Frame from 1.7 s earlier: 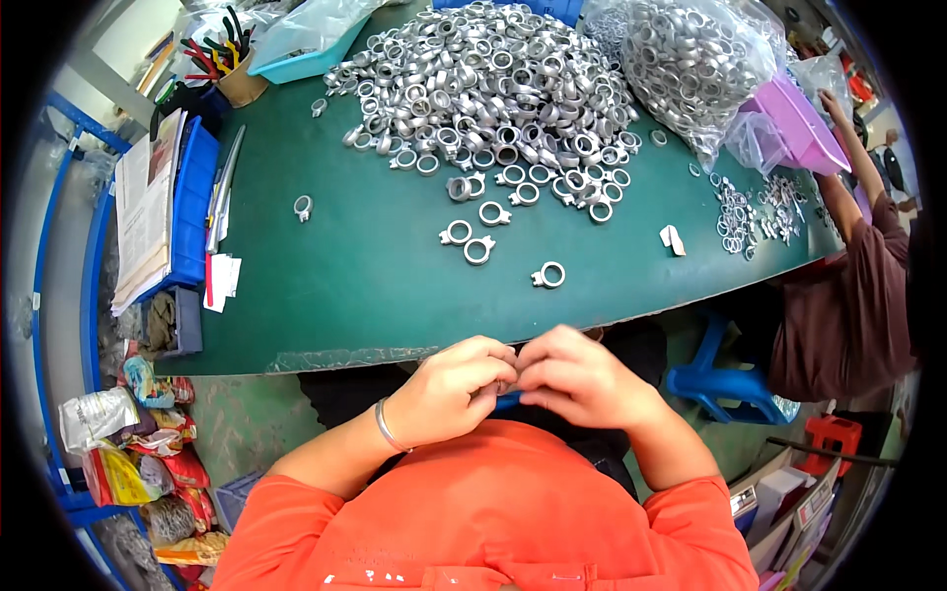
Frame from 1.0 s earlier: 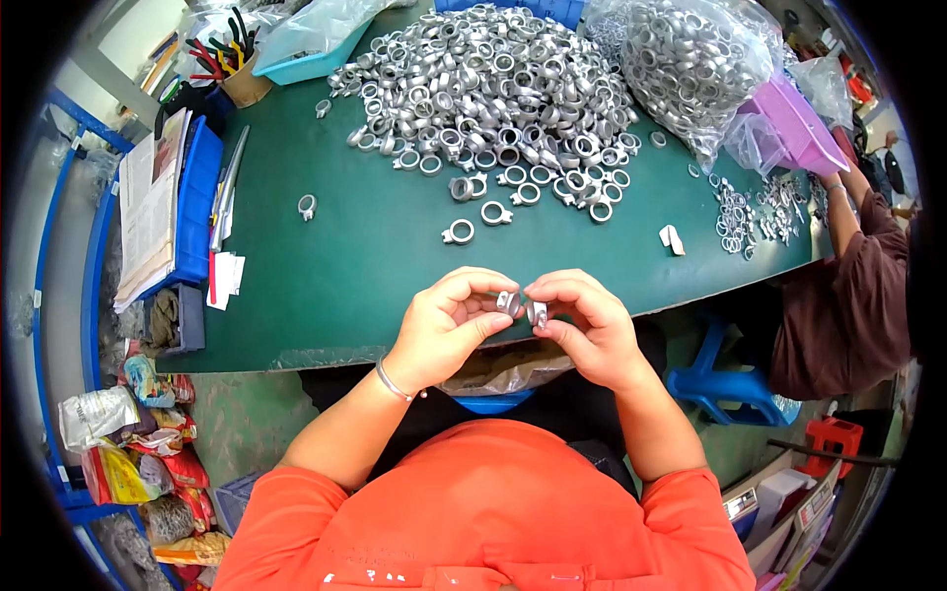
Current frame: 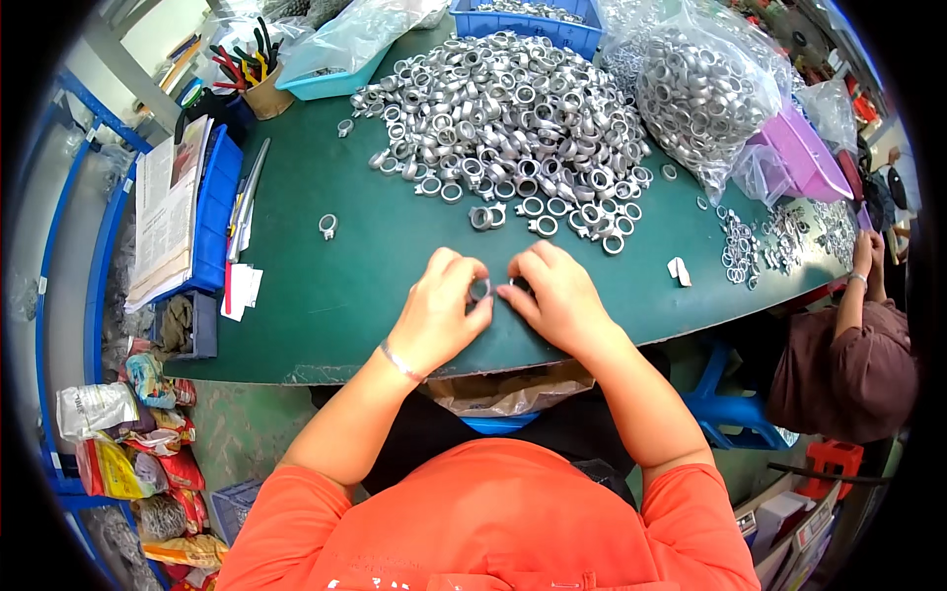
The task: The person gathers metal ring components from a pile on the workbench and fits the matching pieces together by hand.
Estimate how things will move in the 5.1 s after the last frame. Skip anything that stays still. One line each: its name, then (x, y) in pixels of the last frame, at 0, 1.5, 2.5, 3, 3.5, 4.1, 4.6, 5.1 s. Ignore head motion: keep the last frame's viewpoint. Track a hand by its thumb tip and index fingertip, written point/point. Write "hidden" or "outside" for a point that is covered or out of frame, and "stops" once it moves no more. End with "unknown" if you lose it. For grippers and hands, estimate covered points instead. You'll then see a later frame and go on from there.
plastic-lined brown sack: (503, 392) (507, 399) (522, 395) stops
bunch of silver metal rings: hidden (535, 195) (546, 209) (520, 280) (514, 272) stops
silver metal ring: hidden hidden hidden hidden (494, 350) (503, 398) hidden hidden
silver metal ring: hidden hidden hidden hidden (566, 344) (539, 396) hidden hidden
silver metal ring: hidden hidden hidden hidden (513, 314) (513, 314) (519, 313) (497, 361)
left hand: (483, 295)/(480, 274) (457, 411)/(453, 411) (535, 274)/(501, 176) (508, 356)/(483, 269) (488, 365)/(489, 354) (515, 427)/(495, 381) (515, 334)/(517, 313) (497, 380)/(479, 347)
right hand: (510, 289)/(518, 271) (542, 423)/(539, 418) (573, 199)/(598, 162) (551, 273)/(553, 251) (564, 363)/(570, 348) (544, 409)/(545, 398) (539, 351)/(547, 341) (545, 353)/(548, 338)

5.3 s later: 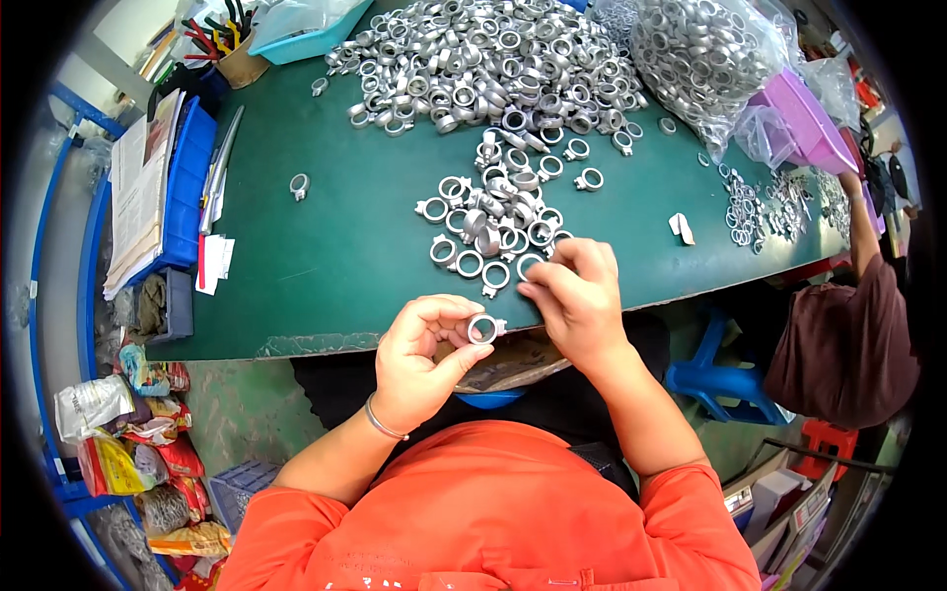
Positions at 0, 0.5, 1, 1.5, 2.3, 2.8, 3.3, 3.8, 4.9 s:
silver metal ring: (482, 328) (507, 369) hidden hidden hidden hidden hidden hidden hidden
silver metal ring: (530, 267) (537, 358) hidden hidden hidden hidden hidden hidden hidden
silver metal ring: (557, 269) (557, 269) (554, 303) (555, 289) (558, 267) (558, 267) (558, 267) (558, 268) hidden
silver metal ring: (469, 264) (469, 264) (487, 294) (488, 304) (505, 320) (513, 329) (516, 345) hidden hidden
left hand: (485, 351)/(462, 312) (505, 381)/(513, 359) (487, 318)/(482, 302) (494, 335)/(484, 272) (506, 351)/(498, 304) (502, 348)/(494, 333) (513, 363)/(498, 351) (492, 297)/(492, 287) (491, 272)/(475, 252)
right hand: (530, 288)/(534, 274) (553, 353)/(540, 335) (560, 321)/(565, 311) (540, 258)/(539, 220) (518, 329)/(522, 309) (518, 342)/(518, 315) (521, 346)/(513, 324) (565, 292)/(563, 272) (549, 344)/(539, 332)

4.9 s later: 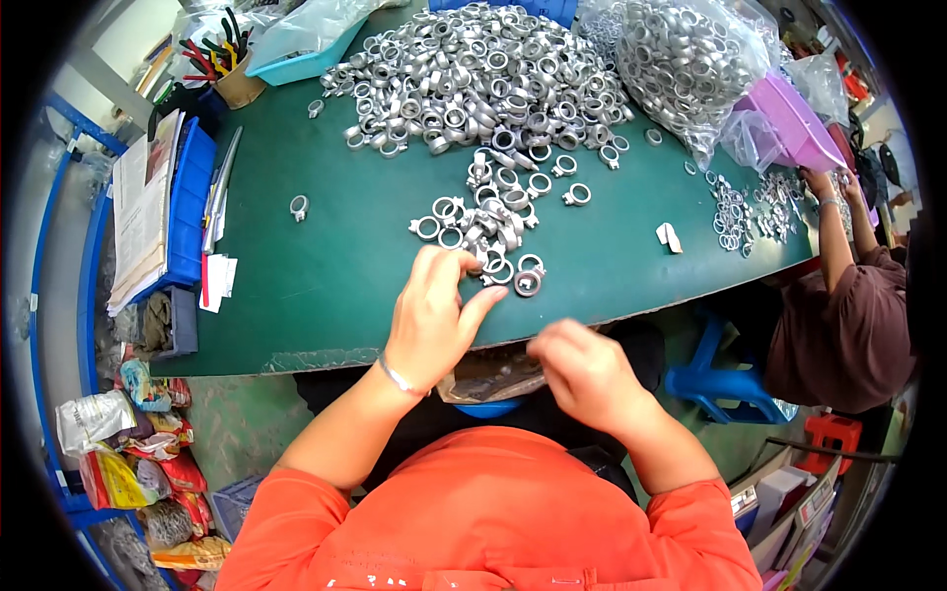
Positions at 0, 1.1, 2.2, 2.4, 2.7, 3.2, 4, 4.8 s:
bunch of silver metal rings: (485, 226) (485, 226) (485, 226) (485, 226) (485, 226) (520, 266) (507, 264) (507, 264)
silver metal ring: (527, 282) (529, 362) hidden hidden hidden hidden hidden hidden
silver metal ring: hidden hidden (503, 297) (517, 330) hidden hidden hidden hidden
silver metal ring: hidden (527, 267) (543, 300) (545, 340) (531, 355) hidden hidden hidden
silver metal ring: hidden hidden hidden hidden hidden hidden (503, 344) (505, 365)
left hand: (488, 286)/(471, 268) (504, 366)/(504, 366) (504, 310)/(498, 287) (511, 336)/(506, 322) (500, 338)/(500, 316) (516, 296)/(507, 254) (518, 366)/(520, 324) (503, 380)/(504, 359)
right hand: (545, 354)/(535, 342) (538, 361)/(538, 363) (545, 296)/(547, 282) (548, 329)/(541, 327) (545, 328)/(533, 321) (539, 257)/(543, 240) (560, 319)/(539, 317) (540, 322)/(554, 307)

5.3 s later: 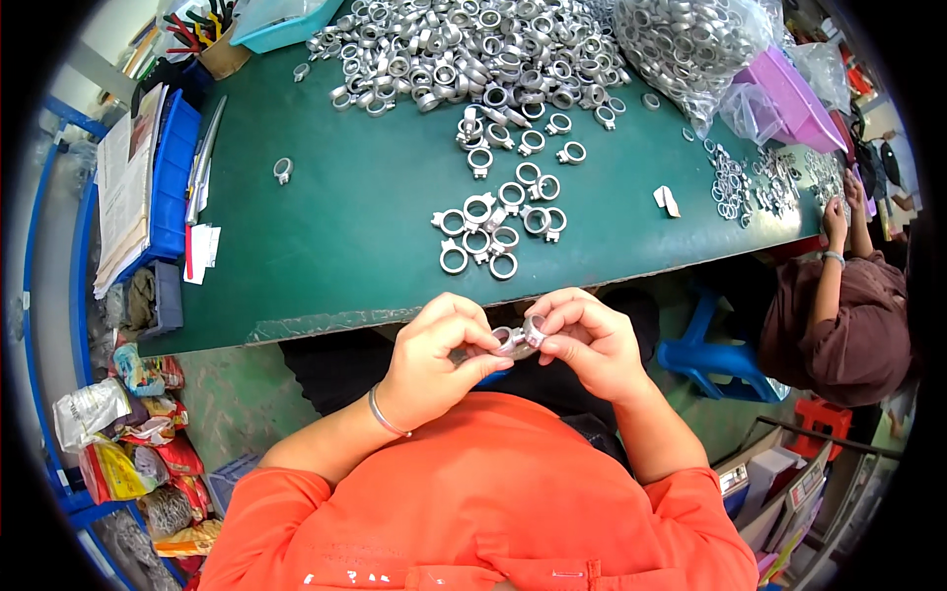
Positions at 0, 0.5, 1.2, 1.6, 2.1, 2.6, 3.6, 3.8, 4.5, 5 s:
silver metal ring: (453, 259) (451, 261) (480, 300) (473, 324) hidden hidden hidden hidden hidden hidden
silver metal ring: (503, 264) (516, 272) (514, 305) (540, 326) hidden hidden hidden hidden hidden hidden
silver metal ring: (476, 241) (476, 241) (476, 241) (476, 241) (480, 249) (498, 316) hidden hidden hidden hidden
silver metal ring: hidden (506, 243) (506, 243) (506, 243) (520, 255) (521, 305) hidden hidden hidden hidden
silver metal ring: hidden hidden hidden hidden hidden (515, 241) (530, 272) (524, 271) (518, 294) (531, 327)
silver metal ring: hidden hidden hidden hidden hidden hidden (491, 262) (487, 264) (492, 294) (511, 328)
left hand: (498, 360)/(494, 343) (465, 268)/(445, 242) (468, 312)/(464, 273) (467, 325)/(477, 286) (474, 275)/(474, 255) (489, 314)/(483, 307) (488, 280)/(483, 241) (480, 283)/(472, 257) (487, 314)/(480, 308) (492, 336)/(492, 336)
right hand: (542, 342)/(541, 332) (506, 289)/(524, 276) (531, 316)/(532, 293) (542, 320)/(533, 313) (529, 270)/(531, 258) (531, 319)/(530, 285) (523, 289)/(526, 258) (523, 281)/(527, 262) (519, 287)/(496, 277) (544, 316)/(521, 301)

